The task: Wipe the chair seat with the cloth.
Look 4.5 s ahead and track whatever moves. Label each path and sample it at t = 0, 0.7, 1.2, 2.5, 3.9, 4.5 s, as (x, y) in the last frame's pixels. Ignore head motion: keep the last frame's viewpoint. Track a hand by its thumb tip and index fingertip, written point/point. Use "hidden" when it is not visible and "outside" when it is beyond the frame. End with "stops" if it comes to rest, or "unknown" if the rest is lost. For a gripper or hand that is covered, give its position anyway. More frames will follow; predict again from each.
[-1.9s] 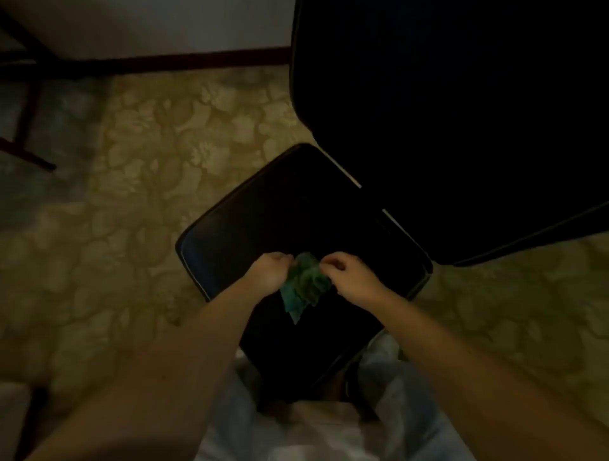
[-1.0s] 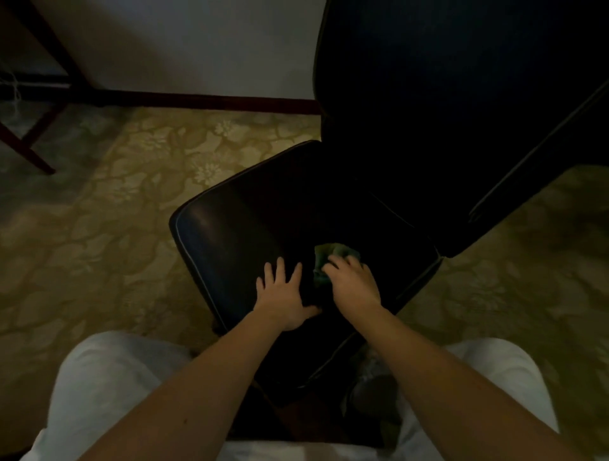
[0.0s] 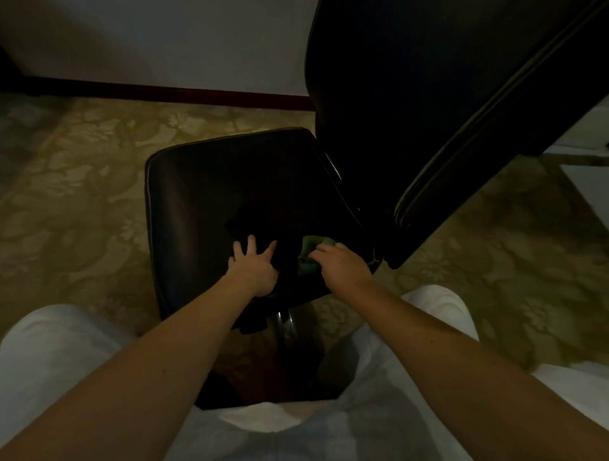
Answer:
green cloth: (314, 253) (339, 256) (352, 261) (335, 272) (335, 267) (340, 269)
black leather swivel chair: (300, 195) (301, 202) (300, 202) (301, 207) stops
left hand: (277, 269)/(274, 237) (288, 278)/(295, 241) (290, 274)/(294, 245) (253, 274)/(258, 247) (264, 279)/(263, 249) (266, 282)/(264, 250)
right hand: (323, 264)/(308, 247) (350, 273)/(339, 259) (360, 283)/(349, 267) (343, 290)/(333, 270) (350, 308)/(338, 279) (349, 300)/(341, 277)

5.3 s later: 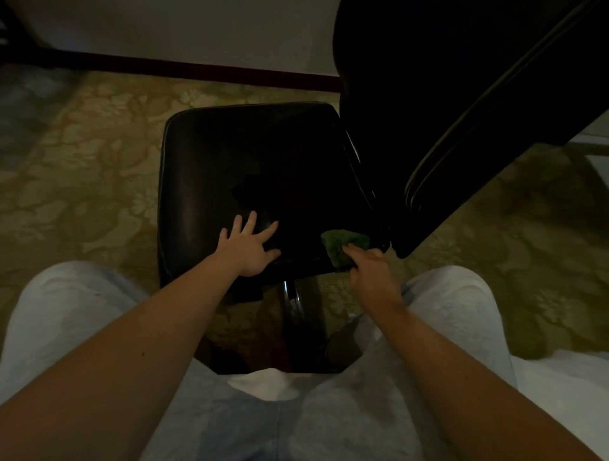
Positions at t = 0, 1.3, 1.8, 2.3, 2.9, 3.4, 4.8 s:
left hand: (278, 250)/(276, 220) (279, 251)/(276, 220) (280, 251)/(277, 220) (271, 250)/(267, 214) (262, 249)/(261, 215) (270, 251)/(266, 218) (273, 251)/(268, 218)
right hand: (355, 266)/(347, 243) (367, 263)/(358, 240) (355, 278)/(341, 256) (355, 267)/(340, 243) (356, 270)/(341, 248) (363, 269)/(348, 246) (359, 269)/(343, 248)

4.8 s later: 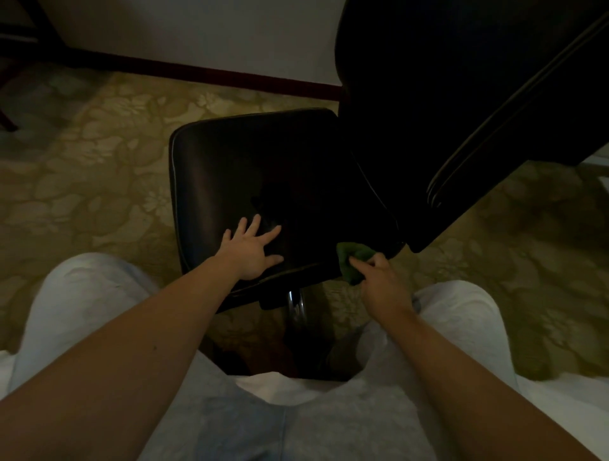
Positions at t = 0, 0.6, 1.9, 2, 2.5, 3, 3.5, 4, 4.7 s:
green cloth: (353, 259) (351, 259) (363, 252) (365, 251) (361, 252) (358, 258) (353, 263) (346, 266) (346, 264)
left hand: (281, 256)/(279, 223) (283, 256)/(280, 224) (290, 258)/(286, 225) stops
right hand: (365, 279)/(350, 256) (358, 279)/(348, 257) (371, 271)/(365, 246) (370, 270)/(366, 245) (367, 273)/(361, 246) (360, 271)/(361, 247) (354, 266)/(356, 252) (346, 267)/(348, 255) (346, 264)/(347, 254)

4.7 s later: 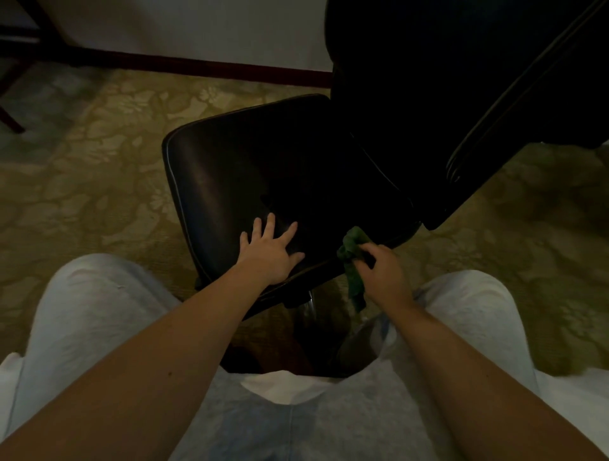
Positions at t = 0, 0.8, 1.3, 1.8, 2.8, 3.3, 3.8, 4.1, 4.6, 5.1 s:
green cloth: (355, 258) (369, 247) (364, 249) (357, 254) (363, 252) (366, 248) (358, 253) (339, 266) (350, 261) (356, 256)
left hand: (301, 251)/(294, 218) (306, 251)/(297, 219) (304, 253)/(298, 220) (298, 257)/(297, 226) (301, 258)/(299, 227) (302, 258)/(301, 226) (294, 260)/(297, 228) (289, 263)/(289, 231) (299, 264)/(297, 231) (296, 268)/(298, 234)
right hand: (355, 257)/(356, 247) (371, 245)/(376, 235) (366, 247)/(370, 238) (359, 255)/(360, 244) (363, 250)/(366, 242) (367, 246)/(370, 236) (359, 250)/(363, 236) (337, 267)/(340, 258) (347, 261)/(349, 250) (357, 252)/(359, 244)

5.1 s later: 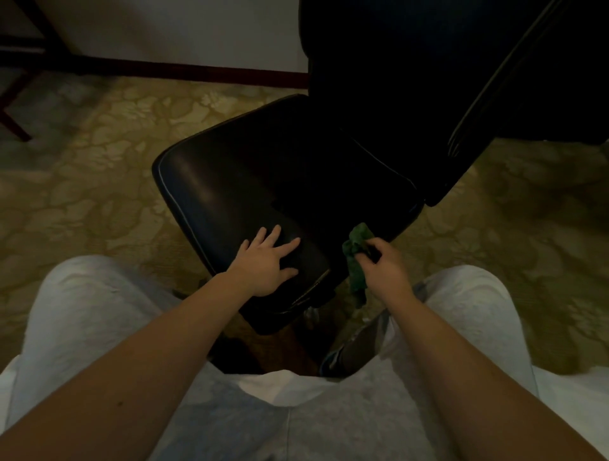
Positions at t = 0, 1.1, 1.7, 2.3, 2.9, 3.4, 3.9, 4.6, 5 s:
green cloth: (357, 256) (373, 244) (368, 247) (368, 250) (362, 256) (355, 259) (352, 264) (369, 251) (352, 267)
left hand: (296, 268)/(298, 234) (299, 267)/(300, 234) (300, 268)/(300, 234) (304, 267)/(304, 233) (290, 270)/(299, 232) (294, 273)/(302, 234) (307, 274)/(312, 234) (303, 280)/(311, 238) (304, 279)/(312, 237)
right hand: (357, 252)/(360, 243) (375, 240)/(379, 228) (369, 244)/(374, 231) (368, 248)/(372, 234) (363, 254)/(366, 239) (358, 255)/(360, 240) (353, 260)/(353, 249) (371, 250)/(373, 234) (353, 271)/(352, 255)

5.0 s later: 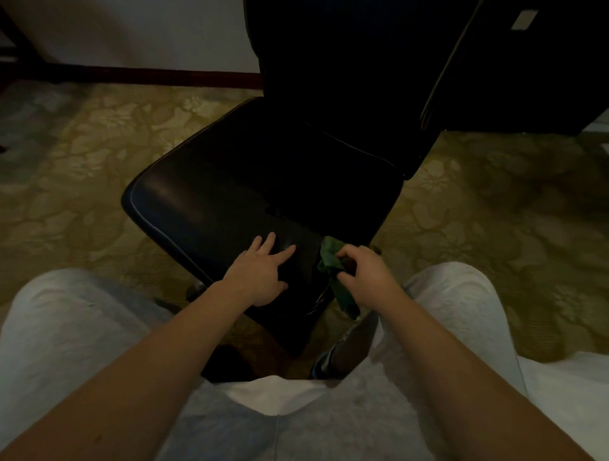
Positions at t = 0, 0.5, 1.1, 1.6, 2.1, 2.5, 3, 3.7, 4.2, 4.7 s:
green cloth: (336, 268) (346, 257) (349, 256) (358, 248) (356, 250) (359, 266) (350, 271) (355, 270) (358, 269) (365, 265)
black leather swivel chair: (281, 175) (282, 175) (280, 174) (281, 175) (279, 175) (272, 175) (272, 175) (266, 175) (263, 177) (268, 178)
left hand: (288, 282)/(295, 240) (292, 286)/(295, 240) (298, 285)/(299, 240) (281, 279)/(285, 236) (291, 280)/(292, 236) (306, 277)/(301, 235) (305, 277)/(301, 235) (303, 277)/(299, 236) (305, 277)/(300, 235) (297, 276)/(298, 230)
right hand: (337, 271)/(336, 256) (345, 259)/(346, 244) (350, 256)/(350, 243) (359, 249)/(362, 233) (360, 250)/(361, 236) (362, 268)/(358, 255) (358, 279)/(352, 262) (358, 276)/(356, 264) (364, 273)/(363, 254) (369, 269)/(370, 251)

